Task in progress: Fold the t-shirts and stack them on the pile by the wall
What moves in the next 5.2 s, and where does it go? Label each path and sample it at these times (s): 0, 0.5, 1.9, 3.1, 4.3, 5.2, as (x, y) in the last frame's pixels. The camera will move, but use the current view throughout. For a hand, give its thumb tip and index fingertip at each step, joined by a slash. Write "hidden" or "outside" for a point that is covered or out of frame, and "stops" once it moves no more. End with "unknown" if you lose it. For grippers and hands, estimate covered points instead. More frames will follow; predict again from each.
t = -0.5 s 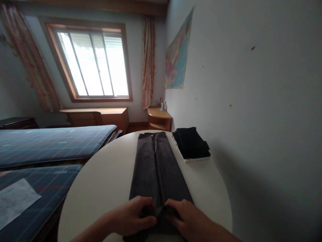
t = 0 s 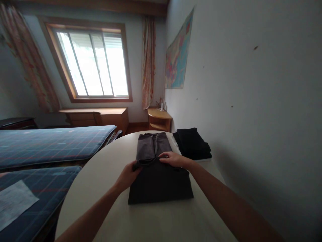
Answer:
dark gray t-shirt: (159, 169) (159, 169) (157, 190) (155, 173) (157, 194) (157, 183)
left hand: (143, 169)/(144, 167) (146, 200)/(151, 187) (145, 198)/(148, 194) (148, 206)/(150, 190) (146, 173)/(146, 166) (144, 152)/(147, 150)
right hand: (160, 159)/(159, 159) (175, 201)/(169, 190) (168, 194)/(167, 190) (165, 204)/(161, 188) (164, 172)/(166, 167) (165, 149)/(164, 148)

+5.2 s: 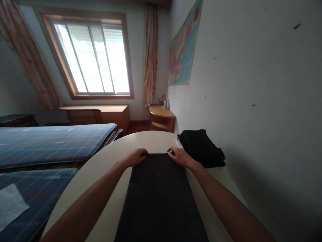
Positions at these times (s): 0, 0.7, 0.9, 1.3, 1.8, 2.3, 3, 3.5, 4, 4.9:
dark gray t-shirt: (159, 196) (160, 198) (160, 199) (159, 200) (162, 199) (161, 199) (160, 196) (159, 195) (160, 193) (161, 207)
left hand: (145, 157)/(148, 155) (154, 166)/(156, 157) (154, 166)/(153, 157) (147, 161)/(146, 153) (152, 163)/(153, 157) (159, 172)/(155, 162) (141, 163)/(143, 157) (140, 163)/(141, 158) (140, 153)/(140, 150) (129, 180)/(132, 173)
right hand: (169, 154)/(168, 153) (160, 167)/(159, 159) (160, 168)/(163, 158) (159, 167)/(161, 158) outside outside/(151, 229) (168, 165)/(167, 154) (172, 164)/(169, 158) (174, 153)/(170, 147) (188, 183)/(178, 175)

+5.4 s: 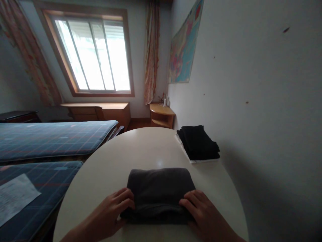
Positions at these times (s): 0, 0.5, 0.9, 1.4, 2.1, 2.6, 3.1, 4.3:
dark gray t-shirt: (159, 195) (161, 197) (160, 196) (161, 197) (159, 197) (165, 196) (179, 183) (201, 140)
left hand: (119, 215)/(132, 211) (151, 179)/(154, 174) (155, 186)/(154, 170) (155, 185)/(153, 170) (137, 175)/(138, 168) (141, 170)/(141, 163) (148, 155)/(149, 152) (147, 163)/(149, 158)
right hand: (196, 216)/(180, 205) (164, 182)/(166, 183) (158, 191)/(159, 172) (158, 192)/(160, 172) (158, 174)/(160, 164) (161, 177)/(162, 174) (174, 162)/(172, 158) (195, 124)/(201, 122)

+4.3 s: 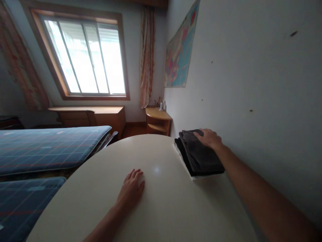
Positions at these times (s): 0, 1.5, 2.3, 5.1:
dark gray t-shirt: (201, 152) (204, 154) (204, 154) (147, 194)
right hand: (195, 133)/(200, 130) (158, 194)/(161, 176) (160, 185)/(162, 175) (178, 120)/(173, 121)

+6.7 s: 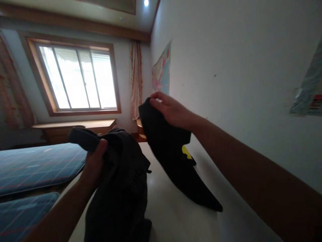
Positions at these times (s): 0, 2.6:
black t-shirt with print: (171, 151) (149, 193)
right hand: (151, 99)/(150, 103) (165, 149)/(167, 148)

